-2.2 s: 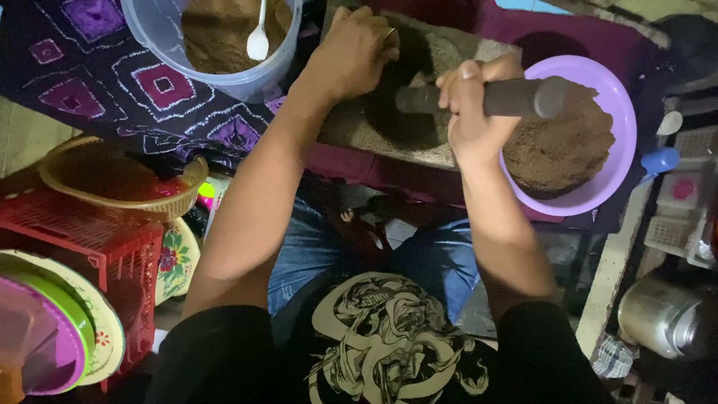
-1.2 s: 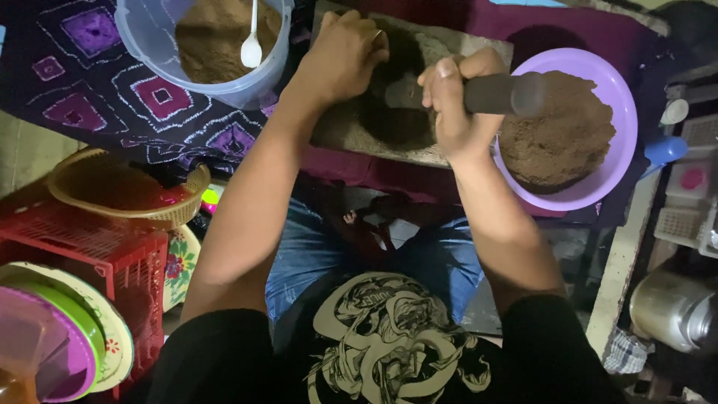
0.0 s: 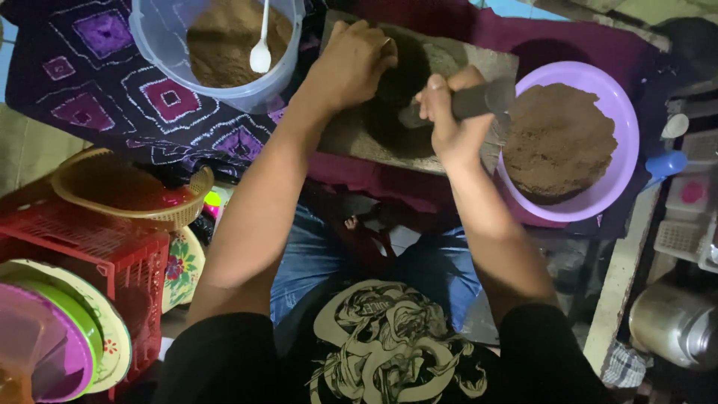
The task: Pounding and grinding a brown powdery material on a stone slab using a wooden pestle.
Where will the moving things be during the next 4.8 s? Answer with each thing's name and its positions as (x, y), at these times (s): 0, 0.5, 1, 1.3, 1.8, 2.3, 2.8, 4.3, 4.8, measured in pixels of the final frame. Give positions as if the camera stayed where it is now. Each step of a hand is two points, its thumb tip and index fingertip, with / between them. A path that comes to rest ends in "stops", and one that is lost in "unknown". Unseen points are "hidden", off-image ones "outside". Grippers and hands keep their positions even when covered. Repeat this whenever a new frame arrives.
dark wooden pestle: (454, 105) (451, 106) (458, 101) (480, 116) (466, 130) (485, 108) (465, 115) (443, 132) (439, 127)
metal spoon: (383, 56) (384, 57) (386, 58) (395, 77) (388, 67) (397, 71) (387, 59) hidden hidden
right hand: (438, 79)/(443, 100) (431, 80)/(434, 101) (441, 74)/(446, 96) (461, 87)/(465, 108) (448, 103)/(457, 122) (476, 79)/(484, 92) (453, 88)/(446, 109) (419, 107)/(422, 129) (415, 104)/(421, 128)

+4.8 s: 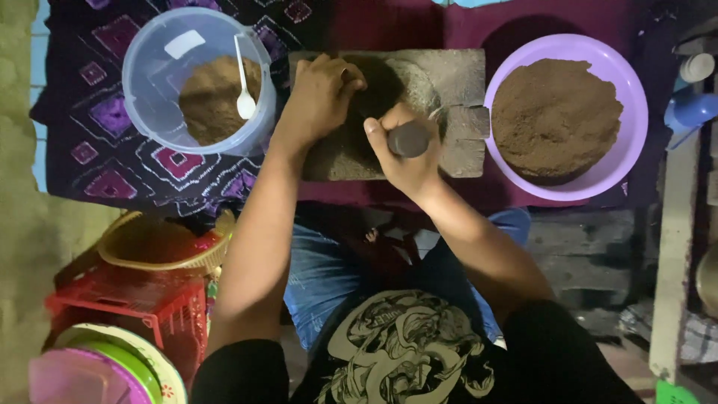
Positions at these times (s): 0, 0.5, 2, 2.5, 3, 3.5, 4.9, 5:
dark wooden pestle: (402, 139) (396, 140) (412, 134) (432, 138) (424, 124) (433, 121) (441, 95) (452, 88)
metal spoon: hidden hidden hidden hidden hidden hidden (370, 93) (355, 86)
right hand: (372, 124)/(387, 144) (367, 123)/(380, 140) (381, 119)/(391, 141) (402, 120)/(413, 136) (403, 102)/(412, 123) (409, 97)/(423, 119) (421, 70)/(437, 81) (430, 57)/(445, 75)

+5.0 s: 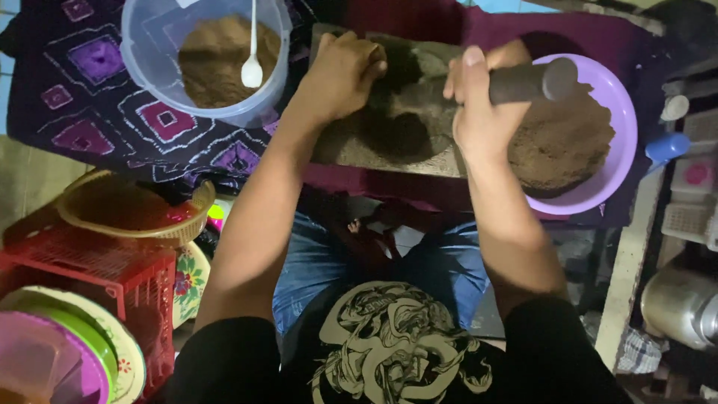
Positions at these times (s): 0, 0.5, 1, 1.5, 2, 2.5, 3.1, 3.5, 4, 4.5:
dark wooden pestle: (488, 88) (467, 90) (467, 117) (464, 119) (471, 120) (469, 106) (449, 115) (461, 101) (430, 116) (449, 112)
right hand: (471, 51)/(483, 73) (445, 59)/(454, 82) (444, 86)/(449, 106) (437, 88)/(446, 112) (455, 95)/(460, 114) (448, 80)/(447, 100) (424, 94)/(430, 115) (449, 72)/(455, 91) (409, 97)/(410, 119) (422, 91)/(427, 120)

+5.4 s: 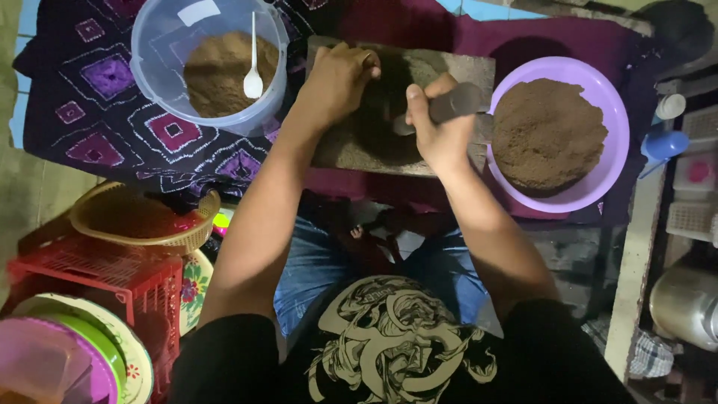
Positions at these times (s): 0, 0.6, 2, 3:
dark wooden pestle: (438, 111) (442, 107) (439, 66) (438, 64)
metal spoon: hidden hidden (374, 76) (386, 87)
left hand: (371, 70)/(374, 77) (373, 72)/(373, 76) (382, 89)/(372, 93) (390, 97)/(379, 104)
right hand: (415, 89)/(423, 109) (423, 82)/(427, 105) (408, 61)/(412, 78) (417, 53)/(418, 74)

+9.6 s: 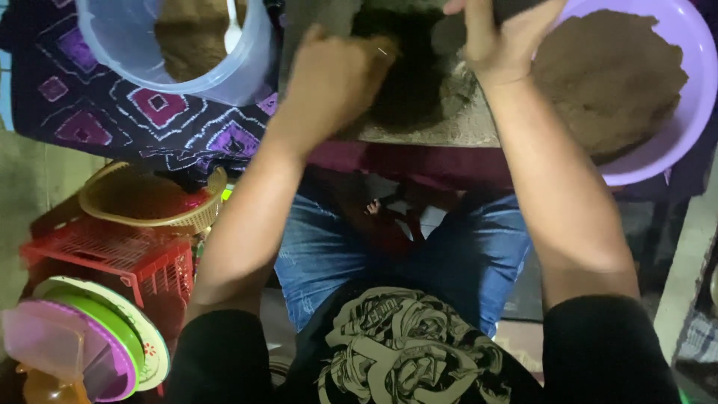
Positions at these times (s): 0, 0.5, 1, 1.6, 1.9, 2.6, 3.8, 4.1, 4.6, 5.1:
dark wooden pestle: hidden (474, 10) (466, 40) (518, 36) (461, 33) (469, 59) (455, 62) outside (474, 39) (449, 47)
metal spoon: (383, 54) (353, 19) (355, 17) (359, 15) (360, 18) (361, 17) (361, 16) (365, 23) (371, 33) (364, 31)
left hand: (382, 54)/(383, 62) (364, 23)/(349, 39) (362, 25)/(354, 34) (363, 30)/(358, 32) (364, 31)/(357, 31) (363, 29)/(359, 28) (361, 24)/(358, 27) (361, 26)/(362, 16) (360, 22)/(355, 33) (369, 27)/(359, 24)

